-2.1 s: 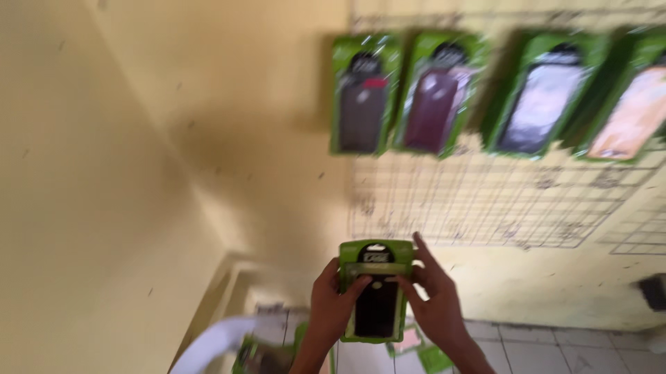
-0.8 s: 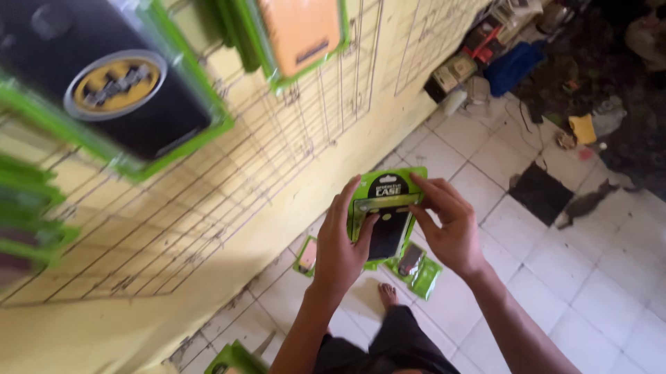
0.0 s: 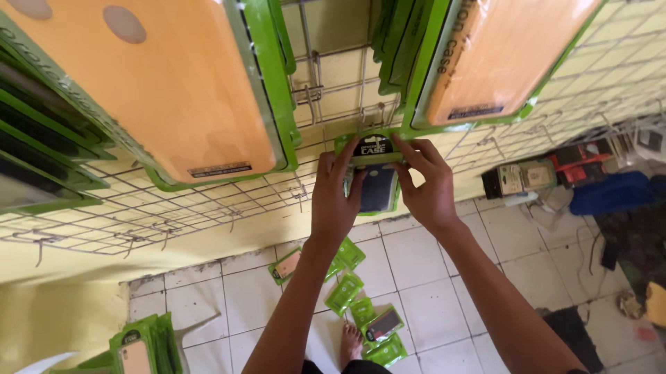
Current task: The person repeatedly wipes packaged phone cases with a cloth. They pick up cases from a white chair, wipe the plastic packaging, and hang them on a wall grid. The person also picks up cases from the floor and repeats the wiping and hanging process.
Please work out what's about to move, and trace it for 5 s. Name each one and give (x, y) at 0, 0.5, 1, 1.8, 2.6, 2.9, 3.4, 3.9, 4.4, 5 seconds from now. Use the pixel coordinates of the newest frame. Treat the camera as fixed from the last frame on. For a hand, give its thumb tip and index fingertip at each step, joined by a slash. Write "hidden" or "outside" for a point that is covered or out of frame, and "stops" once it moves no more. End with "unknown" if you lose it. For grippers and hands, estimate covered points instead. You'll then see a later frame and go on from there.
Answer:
black phone case in green packaging: (376, 177) (366, 154) (403, 139) hidden hidden hidden hidden hidden hidden hidden
left hand: (364, 173)/(355, 134) (366, 188)/(352, 149) (292, 322)/(280, 302) outside outside outside outside outside outside outside
right hand: (397, 166)/(395, 136) (399, 172)/(402, 137) (361, 283)/(357, 262) outside (165, 362)/(155, 351) (160, 370)/(154, 357) outside/(151, 369) outside outside outside

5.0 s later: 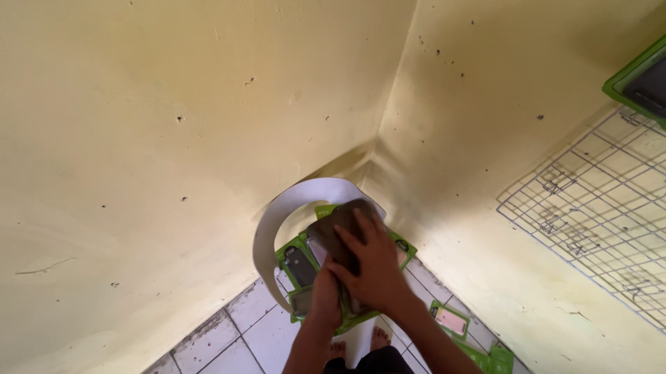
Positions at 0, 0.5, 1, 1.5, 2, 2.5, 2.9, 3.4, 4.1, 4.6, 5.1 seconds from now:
clear phone case with red sticker in green packaging: (346, 267) (334, 262) (321, 224) (349, 242) (348, 253) (349, 252) (340, 283) (343, 297) (335, 311) (497, 307) outside
gray-brown wiping cloth: (341, 231) (339, 240) (330, 240) (364, 220) (336, 208) (354, 223) (377, 296) (362, 265) (362, 242) stops
left hand: (326, 249)/(348, 238) (318, 250)/(335, 243) (305, 212)/(318, 212) (344, 244)/(334, 227) (334, 230)/(346, 224) (334, 226)/(347, 220) (328, 272)/(336, 268) (343, 303)/(343, 281) (325, 283)/(319, 283) (503, 277)/(489, 266) outside
right hand: (339, 257)/(342, 224) (335, 268)/(334, 247) (342, 247)/(348, 247) (351, 243)/(360, 229) (344, 227)/(340, 212) (350, 243)/(348, 227) (374, 286)/(376, 295) (371, 256)/(363, 263) (368, 256)/(369, 256) (537, 306)/(539, 306) outside

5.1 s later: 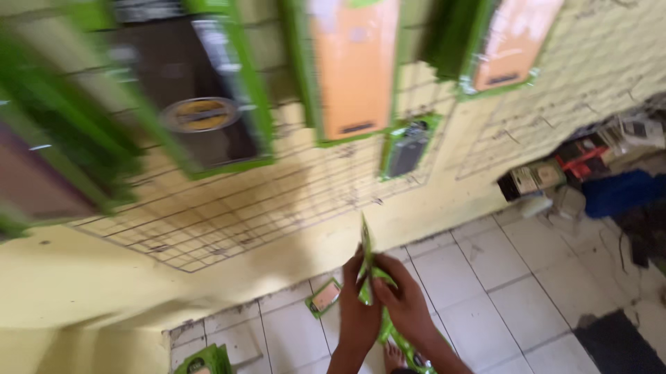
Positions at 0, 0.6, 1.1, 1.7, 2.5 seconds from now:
clear phone case with red sticker in green packaging: (367, 262) (397, 188) (393, 166) (409, 153) hidden
left hand: (373, 281)/(359, 256) (385, 197)/(382, 160) (388, 173)/(387, 134) (345, 281)/(336, 268) outside
right hand: (378, 282)/(378, 259) (416, 168)/(419, 177) (410, 145)/(413, 150) (379, 249)/(384, 242) outside

